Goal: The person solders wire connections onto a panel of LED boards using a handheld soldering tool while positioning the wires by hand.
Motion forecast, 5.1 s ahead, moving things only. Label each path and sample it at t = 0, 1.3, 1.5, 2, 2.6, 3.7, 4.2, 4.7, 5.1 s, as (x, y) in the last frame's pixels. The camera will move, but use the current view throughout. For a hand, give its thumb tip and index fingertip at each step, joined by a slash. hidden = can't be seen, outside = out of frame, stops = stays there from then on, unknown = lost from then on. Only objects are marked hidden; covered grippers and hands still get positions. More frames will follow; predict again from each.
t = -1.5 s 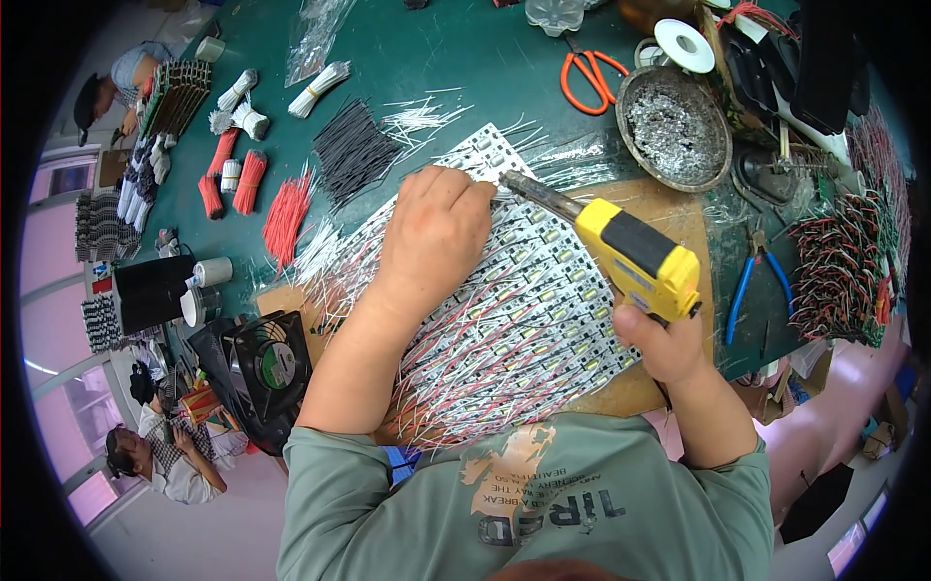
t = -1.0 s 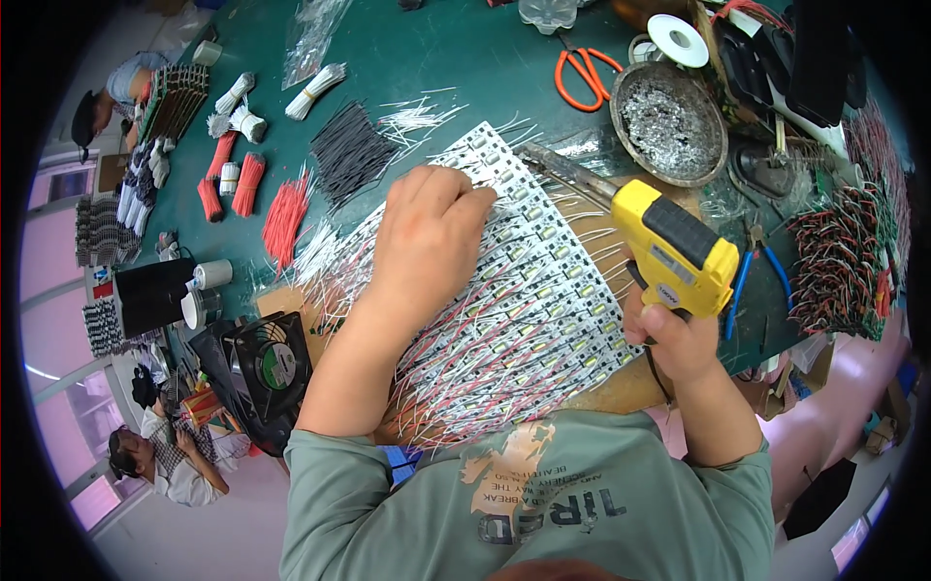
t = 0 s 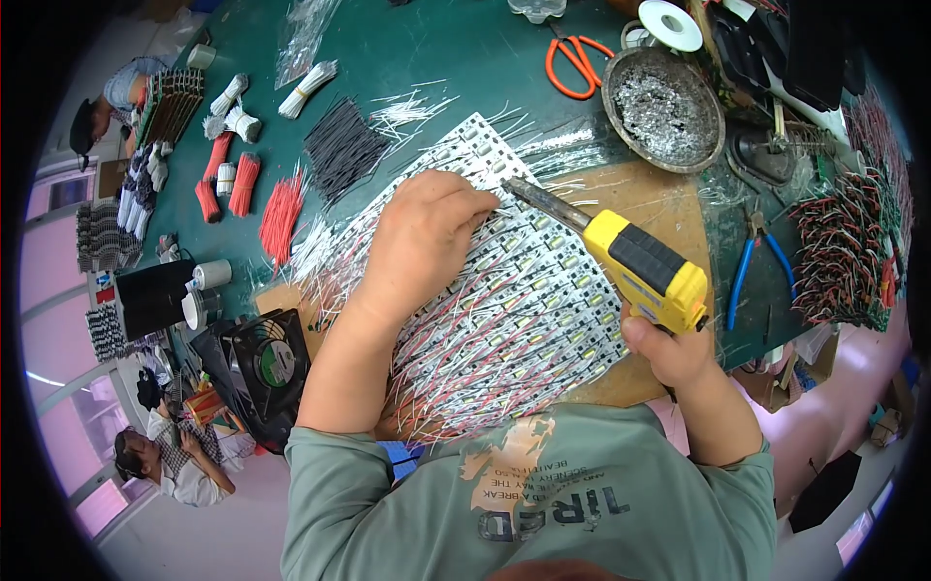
yellow soldering gun: (637, 264) (635, 263) (675, 260) (742, 256) (659, 297) (645, 288) (656, 286) (675, 296) (667, 318)
left hand: (480, 216)/(489, 203) (480, 212)/(488, 201) (481, 211)/(489, 200) (479, 213)/(487, 202) (484, 228)/(498, 216) (488, 226)/(498, 213) (489, 225)/(498, 213) (486, 224)/(496, 210) (498, 242)/(511, 233)
right hand: (622, 329)/(623, 298) (618, 325)/(618, 297) (642, 326)/(643, 281) (711, 315)/(710, 245) (631, 362)/(635, 336) (626, 347)/(633, 333) (634, 352)/(636, 320) (647, 361)/(648, 298) (642, 378)/(640, 348)

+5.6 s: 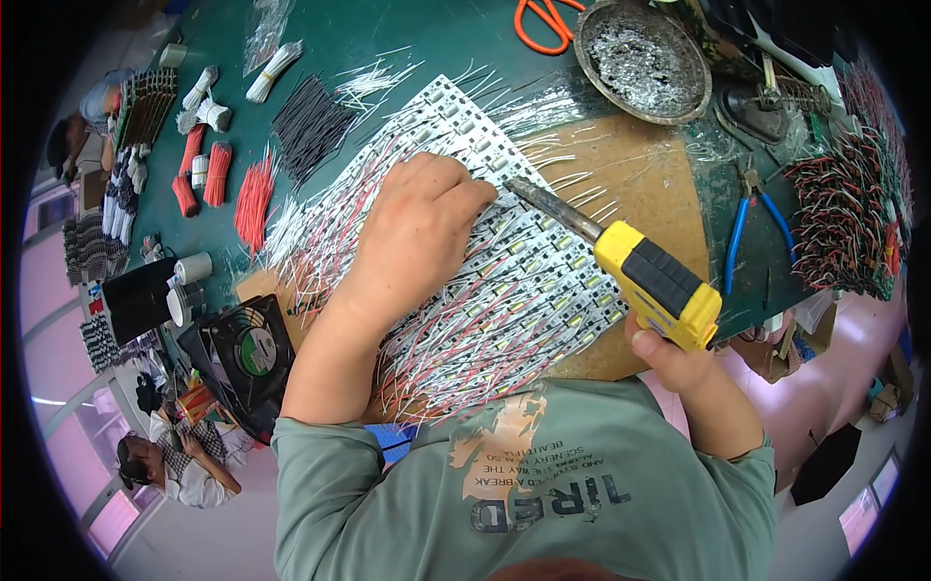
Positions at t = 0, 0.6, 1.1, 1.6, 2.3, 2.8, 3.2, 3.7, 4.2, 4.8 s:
yellow soldering gun: (649, 277) (654, 277) (683, 282) (670, 306) (666, 303) (693, 309) (692, 333) (683, 325) (693, 328) (692, 350)
left hand: (472, 205)/(485, 195) (471, 204)/(485, 192) (472, 207)/(485, 196) (490, 229)/(507, 216) (493, 225)/(508, 213) (492, 222)/(505, 212) (502, 250)/(524, 237) (504, 249)/(522, 236) (508, 248)/(523, 236) (516, 271)/(539, 257)
right hand: (626, 343)/(627, 306) (629, 345)/(630, 307) (651, 353)/(636, 315) (638, 368)/(636, 343) (637, 359)/(642, 339) (657, 366)/(658, 361) (655, 383)/(657, 376) (648, 384)/(647, 334) (653, 380)/(654, 372) (652, 397)/(655, 388)

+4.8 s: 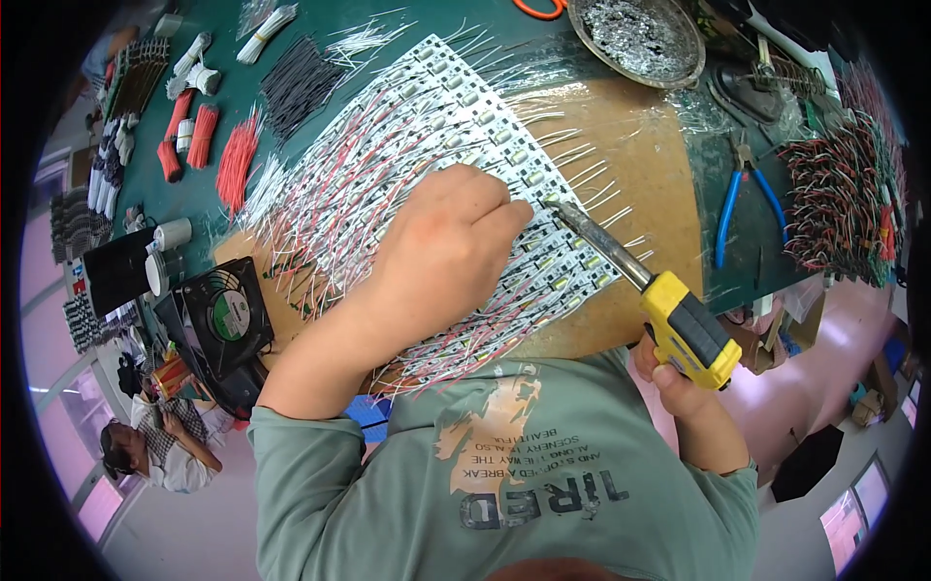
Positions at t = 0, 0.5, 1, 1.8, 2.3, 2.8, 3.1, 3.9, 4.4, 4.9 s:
yellow soldering gun: (682, 322) (671, 314) (683, 313) (698, 274) (697, 271) (695, 272) (695, 287) (667, 322) (660, 292) (636, 293)
small bunch of white wires: hidden hidden hidden (385, 38) (376, 26) hidden hidden hidden (598, 331) (612, 302)
right hand: (641, 371)/(644, 362) (637, 367)/(638, 319) (641, 364)/(641, 354) (672, 332)/(657, 263) (671, 331)/(656, 262) (670, 330)/(656, 262) (666, 348)/(659, 275) (633, 372)/(635, 358) (606, 365)/(618, 342) (594, 363)/(606, 345)

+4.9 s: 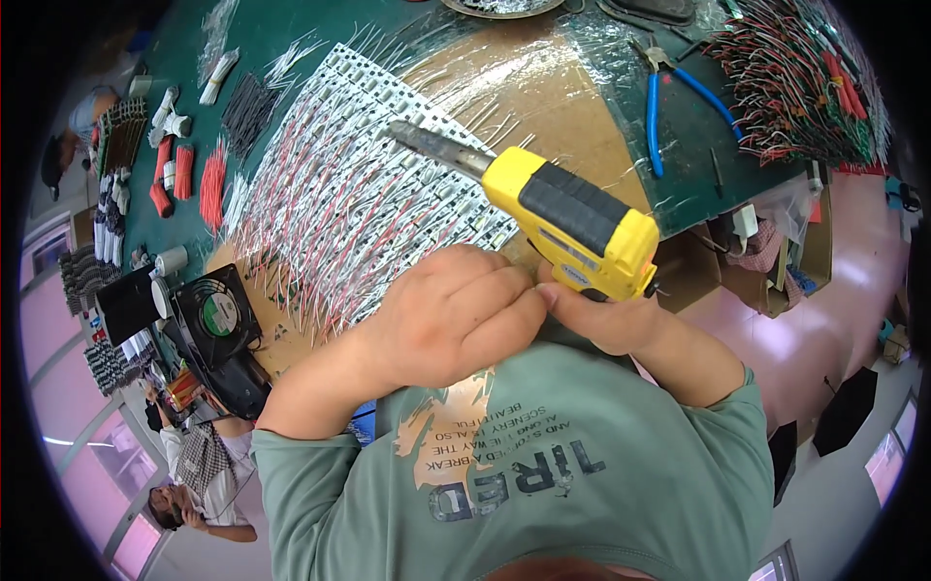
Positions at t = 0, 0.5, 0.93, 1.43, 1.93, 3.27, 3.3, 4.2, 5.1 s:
yellow soldering gun: (561, 218) (577, 173) (595, 153) (620, 145) (619, 200) (616, 253) (616, 253) (650, 280) (632, 280)
small bunch of white wires: (516, 221) (507, 171) (538, 184) (550, 243) (497, 223) hidden hidden hidden hidden
left hand: (515, 322)/(535, 298) (493, 187)/(480, 176) (519, 207)/(506, 193) (546, 255)/(533, 236) (487, 232)/(490, 219) (443, 195)/(454, 183) (443, 194)/(454, 182) (440, 203)/(454, 185) (461, 214)/(472, 199)
right hand: (534, 299)/(540, 277) (499, 293)/(549, 163) (506, 258)/(585, 137) (548, 239)/(567, 210) (561, 279)/(570, 242) (589, 306)/(596, 273) (589, 306)/(596, 273) (612, 331)/(614, 304) (601, 328)/(606, 302)

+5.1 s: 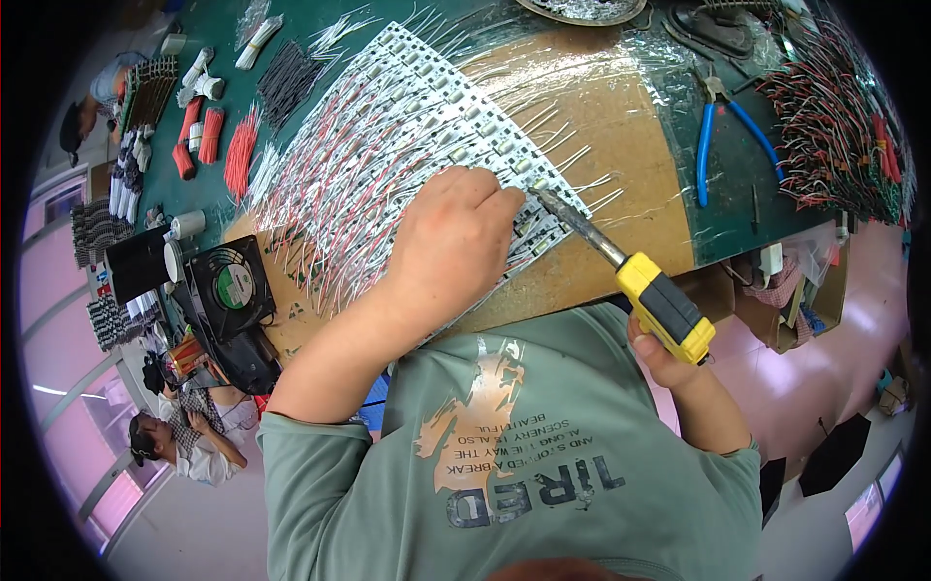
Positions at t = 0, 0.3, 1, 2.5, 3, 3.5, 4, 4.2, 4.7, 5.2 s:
yellow soldering gun: (659, 302) (664, 304) (679, 319) (678, 328) (675, 342) (671, 339) (694, 331) (721, 270) (728, 88) (726, 112)
left hand: (504, 214)/(517, 201) (503, 212)/(515, 200) (507, 222)/(525, 209) (517, 229)/(531, 220) (528, 250)/(543, 237) unknown
right hand: (624, 345)/(630, 320) (628, 344)/(633, 322) (640, 358)/(645, 343) (642, 364)/(648, 358) (643, 375)/(650, 366) (644, 372)/(645, 338) (653, 368)/(657, 356) (674, 317)/(673, 284) (691, 123)/(683, 94) (700, 150)/(680, 113)

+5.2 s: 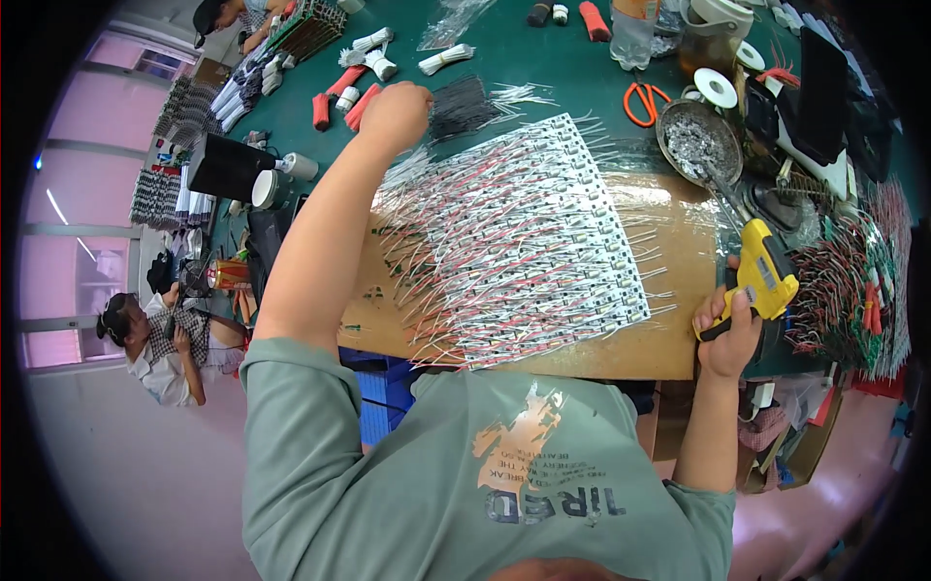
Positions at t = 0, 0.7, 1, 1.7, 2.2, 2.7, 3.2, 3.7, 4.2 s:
left hand: (425, 105)/(425, 103) (439, 113)/(437, 111) (439, 115)/(435, 116) (372, 140)/(366, 143) (379, 137)/(379, 136) (374, 130)/(376, 130) (384, 127)/(379, 126) (427, 137)/(425, 136) (428, 143)/(429, 139)

